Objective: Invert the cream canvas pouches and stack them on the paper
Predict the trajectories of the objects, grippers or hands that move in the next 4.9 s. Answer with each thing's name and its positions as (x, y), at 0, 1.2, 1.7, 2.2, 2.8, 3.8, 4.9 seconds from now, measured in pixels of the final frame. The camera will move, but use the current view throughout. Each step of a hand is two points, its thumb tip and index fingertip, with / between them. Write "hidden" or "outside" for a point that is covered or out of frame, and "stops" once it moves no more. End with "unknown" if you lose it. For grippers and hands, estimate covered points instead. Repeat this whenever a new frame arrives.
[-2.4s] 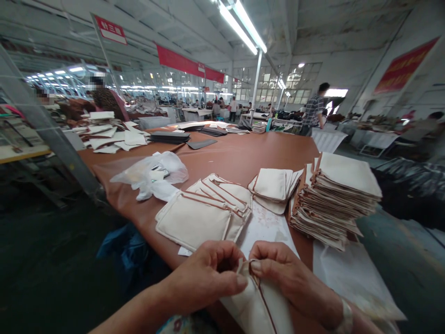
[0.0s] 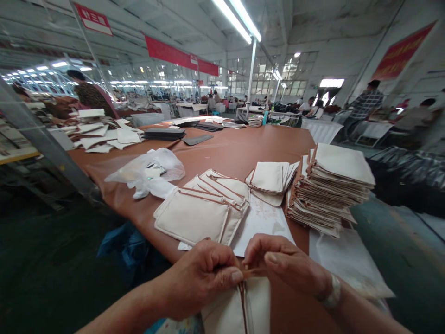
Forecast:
cream canvas pouch with brown trim: (238, 302) (242, 298) (252, 276) (232, 181) (271, 170) stops
cream canvas pouch with brown trim: (191, 218) (191, 218) (191, 218) (191, 218) (188, 216) (224, 301) (252, 333)
left hand: (248, 275)/(231, 293) (238, 248)/(235, 287) (242, 236)/(236, 257) (183, 249)/(176, 231) (215, 236)/(222, 223) (238, 270)/(234, 272) (251, 287)/(244, 298)
right hand: (264, 262)/(250, 266) (257, 288)/(258, 299) (262, 291)/(248, 231) (271, 167)/(265, 170) (239, 209)/(238, 212) (241, 269)/(249, 271) (255, 278)/(261, 295)

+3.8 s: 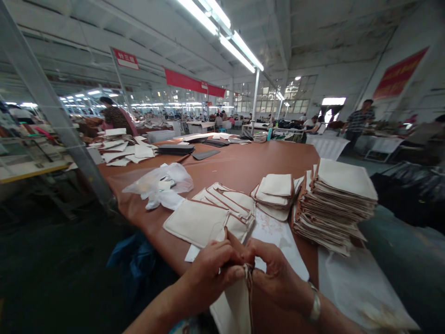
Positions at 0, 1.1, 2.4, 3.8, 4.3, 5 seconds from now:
cream canvas pouch with brown trim: (233, 292) (256, 310) (261, 315) (260, 261) (266, 282) (276, 317)
left hand: (245, 271)/(241, 273) (255, 281)/(250, 294) (251, 290)/(256, 299) unknown
right hand: (247, 272)/(254, 273) (260, 274)/(265, 293) (268, 291)/(261, 298) (262, 286)/(256, 291) unknown

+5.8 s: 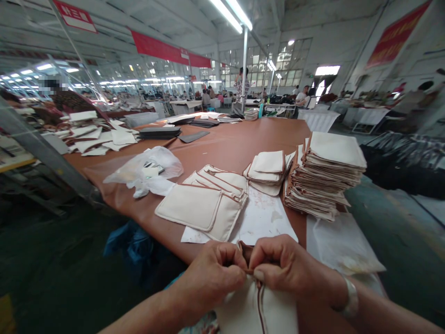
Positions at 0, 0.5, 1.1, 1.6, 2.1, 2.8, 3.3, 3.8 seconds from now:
cream canvas pouch with brown trim: (257, 302) (256, 298) (262, 301) (262, 305) (262, 306) (253, 300) (249, 296) hidden
left hand: (243, 281)/(244, 281) (232, 264)/(244, 270) (244, 272)/(246, 272) (242, 276)/(246, 279) (241, 269)/(244, 274) (236, 262)/(235, 263) (232, 272)/(237, 285) (225, 271)/(231, 271)
right hand: (257, 278)/(253, 281) (253, 282)/(249, 277) (255, 277)/(248, 277) (251, 285)/(251, 285) (247, 280)/(246, 284) (255, 275)/(253, 283) (250, 283)/(249, 291) (242, 287)/(247, 296)

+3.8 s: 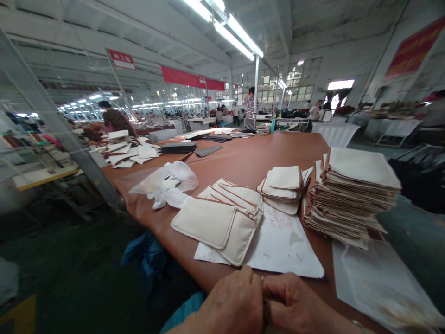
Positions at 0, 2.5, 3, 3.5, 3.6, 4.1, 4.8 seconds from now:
cream canvas pouch with brown trim: hidden hidden hidden (286, 297) (278, 291) (270, 294) (267, 291)

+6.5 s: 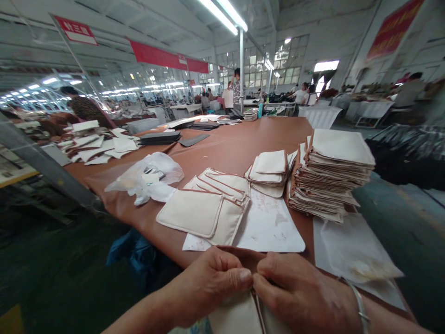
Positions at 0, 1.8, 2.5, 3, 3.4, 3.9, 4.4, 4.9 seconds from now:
cream canvas pouch with brown trim: (245, 306) (216, 198) (272, 160) stops
cream canvas pouch with brown trim: (190, 212) hidden (182, 214) (161, 206) (188, 214) (224, 311) (229, 311) (247, 317)
right hand: (262, 295)/(258, 300) (252, 170)/(247, 175) (231, 235)/(233, 235) unknown

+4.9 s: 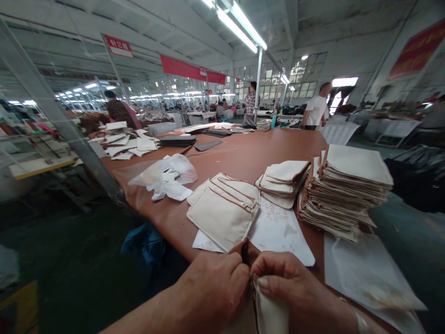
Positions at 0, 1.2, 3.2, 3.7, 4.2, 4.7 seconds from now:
cream canvas pouch with brown trim: (259, 306) (249, 305) (254, 312) (242, 324) (264, 323) (265, 321)
left hand: (247, 280)/(245, 286) (251, 273)/(240, 291) (261, 286)/(259, 297) (253, 299)/(249, 302) (259, 293)/(248, 310) (258, 298)/(244, 297)
right hand: (257, 283)/(257, 287) (260, 281)/(263, 300) (255, 278)/(254, 281) (256, 293)/(269, 309) (265, 289)/(266, 310) (261, 284)/(262, 296)

